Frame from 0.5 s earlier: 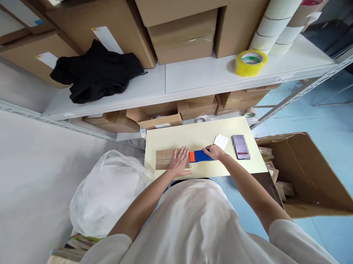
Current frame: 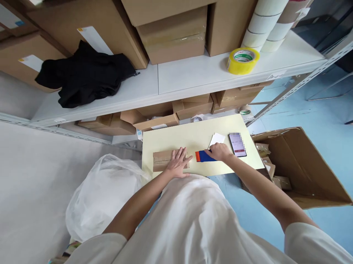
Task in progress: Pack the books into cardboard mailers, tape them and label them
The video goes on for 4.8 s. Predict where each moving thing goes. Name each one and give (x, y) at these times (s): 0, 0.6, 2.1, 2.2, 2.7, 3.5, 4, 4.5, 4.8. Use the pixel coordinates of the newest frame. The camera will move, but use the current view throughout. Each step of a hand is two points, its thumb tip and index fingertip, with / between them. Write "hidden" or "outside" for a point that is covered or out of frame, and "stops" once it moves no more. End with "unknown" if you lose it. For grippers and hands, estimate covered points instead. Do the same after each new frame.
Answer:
small cardboard mailer box with white label: (171, 161) (170, 159) (174, 151) (172, 151) (172, 151) (170, 152) (170, 152) (172, 153) (167, 155)
blue and orange tape dispenser: (207, 155) (209, 152) (201, 159) (203, 160) (207, 159) (207, 149) (209, 151) (196, 178) (191, 177)
left hand: (191, 175)/(191, 155) (195, 169)/(191, 149) (163, 159)/(157, 146) (166, 161)/(161, 144) (176, 165)/(176, 142) (203, 133)/(202, 134) (204, 140)/(198, 139) (187, 145)/(185, 145) (182, 146)/(182, 145)
right hand: (206, 149)/(213, 152) (210, 157)/(211, 158) (196, 164)/(199, 156) (202, 166)/(205, 159) (202, 167)/(206, 162) (211, 153)/(211, 155) (214, 149)/(210, 156) (199, 173)/(194, 178) (195, 173)/(190, 176)

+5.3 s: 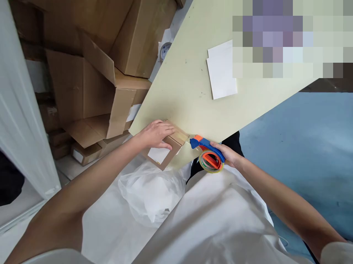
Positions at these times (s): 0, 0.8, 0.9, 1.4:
small cardboard mailer box with white label: (164, 147) (164, 134) stops
blue and orange tape dispenser: (208, 153) (176, 107) (175, 108) (209, 132)
left hand: (173, 145)/(178, 134) (161, 120)/(154, 105) stops
right hand: (209, 143)/(204, 146) (169, 93)/(172, 97) (169, 103)/(171, 101) (218, 139)/(203, 121)

